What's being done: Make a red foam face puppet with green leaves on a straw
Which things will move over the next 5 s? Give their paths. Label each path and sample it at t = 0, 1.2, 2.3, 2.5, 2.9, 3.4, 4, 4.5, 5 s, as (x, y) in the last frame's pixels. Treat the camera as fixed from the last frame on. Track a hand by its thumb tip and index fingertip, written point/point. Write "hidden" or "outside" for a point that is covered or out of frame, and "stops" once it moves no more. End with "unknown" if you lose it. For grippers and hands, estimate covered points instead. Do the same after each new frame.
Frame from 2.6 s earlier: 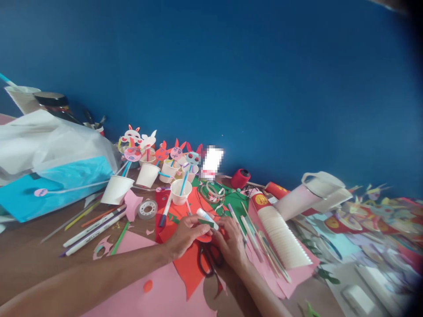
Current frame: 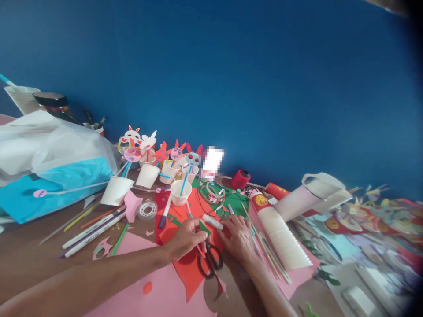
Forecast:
red foam face puppet: (202, 244) (204, 250) (210, 236) (209, 235) (210, 240) (212, 246) (209, 239) stops
green foam leaf: (204, 228) (206, 239) (227, 220) (226, 220) (222, 222) (219, 225) stops
left hand: (208, 234)/(208, 235) (208, 251)/(210, 251) (211, 230)/(214, 229) (210, 228)/(213, 228) (212, 232)/(208, 233) (214, 235)/(208, 237) (211, 233)/(209, 229) (214, 234)/(211, 228) (215, 235)/(215, 226)
right hand: (220, 229)/(221, 224) (213, 244)/(213, 247) (230, 223)/(231, 224) (228, 224)/(230, 225) (224, 225)/(226, 228) (221, 228)/(223, 232) (222, 226)/(225, 231) (220, 227)/(222, 232) (219, 228)/(221, 232)

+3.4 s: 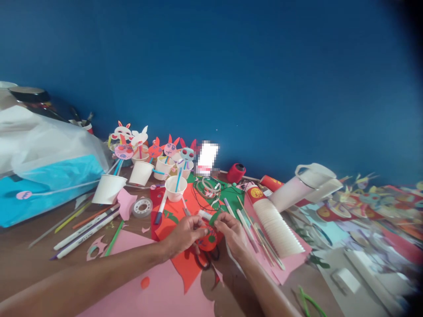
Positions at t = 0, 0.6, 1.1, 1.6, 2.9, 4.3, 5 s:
left hand: (210, 228)/(204, 231) (207, 226)/(205, 223) (209, 228)/(206, 222) (210, 228)/(211, 219) (208, 226)/(207, 225) (206, 224)/(205, 228) (207, 224)/(202, 231)
right hand: (216, 221)/(219, 226) (218, 220)/(220, 224) (216, 220)/(218, 225) (214, 221)/(217, 225) (211, 221)/(213, 225) (209, 225)/(211, 231) (209, 225)/(213, 234)

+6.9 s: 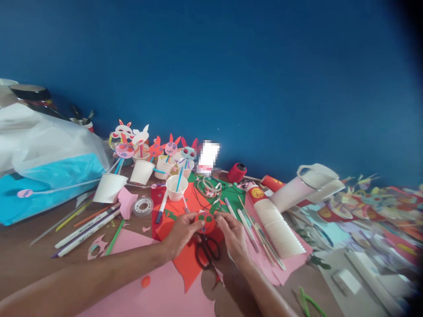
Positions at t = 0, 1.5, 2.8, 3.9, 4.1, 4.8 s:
red foam face puppet: (206, 222) (204, 216) (195, 220) (143, 167) (140, 163) (148, 168)
green foam leaf: (214, 208) hidden (203, 208) (145, 139) (142, 135) (154, 141)
left hand: (207, 221)/(207, 222) (203, 214)/(202, 218) (195, 218)/(197, 215) (139, 167)/(141, 162) (135, 165)/(137, 158) (142, 166)/(148, 159)
right hand: (219, 217)/(215, 217) (213, 222)/(211, 231) (234, 208)/(231, 207) (210, 225)/(209, 221) (209, 225)/(208, 221) (202, 225)/(200, 227)

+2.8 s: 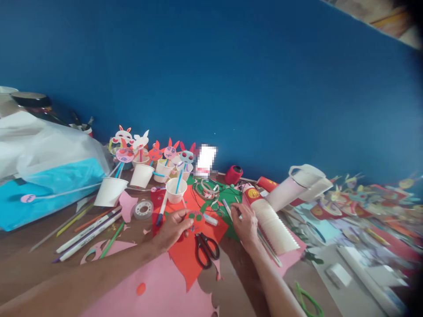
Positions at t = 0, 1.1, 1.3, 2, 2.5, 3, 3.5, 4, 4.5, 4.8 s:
red foam face puppet: (195, 221) (148, 170) (145, 166) (153, 170) (158, 174) (162, 178) (166, 182) (194, 213) (195, 227) (194, 229)
green foam leaf: (203, 209) (150, 144) (147, 141) (158, 146) (163, 150) (170, 156) (174, 161) (191, 193) (201, 214) (201, 217)
curved green foam leaf: (171, 217) (171, 217) (171, 217) (171, 217) (172, 218) (177, 223) (181, 230) (206, 227) (219, 219) (219, 221)
left hand: (195, 219)/(197, 216) (145, 170)/(147, 165) (141, 168)/(143, 161) (147, 169)/(152, 163) (154, 172)/(158, 167) (158, 176)/(162, 169) (162, 178)/(166, 173) (193, 209)/(193, 212) (194, 225)/(195, 214) (194, 225)/(196, 219)
right hand: (232, 208)/(230, 208) (210, 225)/(209, 222) (208, 226)/(207, 222) (202, 225)/(200, 227) (178, 221)/(180, 222) (182, 224)/(183, 224) (187, 231)/(183, 230) (209, 227)/(210, 228) (219, 223)/(220, 221) (221, 224)/(219, 220)

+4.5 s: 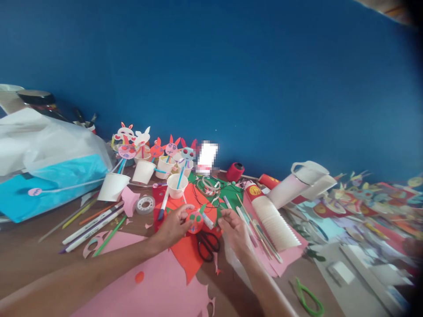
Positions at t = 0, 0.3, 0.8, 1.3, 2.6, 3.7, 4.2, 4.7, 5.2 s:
curved green foam leaf: (219, 214) (218, 216) (205, 225) (207, 230) hidden (179, 263) stops
left hand: (194, 220)/(195, 210) (195, 220)/(196, 215) (196, 216)/(201, 221) (199, 221)/(194, 224) (185, 251)/(176, 261) (188, 252)/(184, 261) (183, 240)/(180, 249) (159, 185)/(157, 189) (182, 194)/(178, 167)
right hand: (219, 219)/(220, 216) (221, 220)/(219, 215) (213, 225)/(210, 216) (219, 218)/(212, 226) (236, 214)/(237, 211) (250, 235)/(246, 235) (229, 222)/(229, 223) (227, 225)/(228, 222) (227, 225)/(226, 220)

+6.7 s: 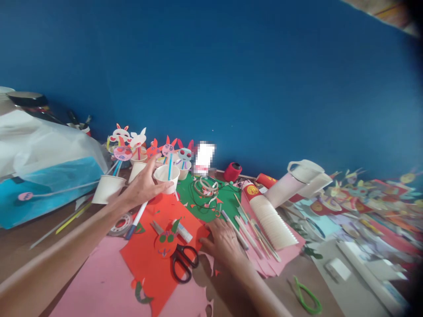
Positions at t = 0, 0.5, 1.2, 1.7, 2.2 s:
red foam sheet: (157, 253) (145, 256) (134, 254) stops
left hand: (171, 181)/(162, 153) (173, 185)/(167, 159) (168, 183)/(161, 158) (173, 188)/(169, 164) (174, 189)/(172, 166)
right hand: (204, 238)/(207, 231) (196, 241)/(194, 234) (206, 225)/(204, 225) (204, 222)/(203, 223) (199, 220)/(197, 220)

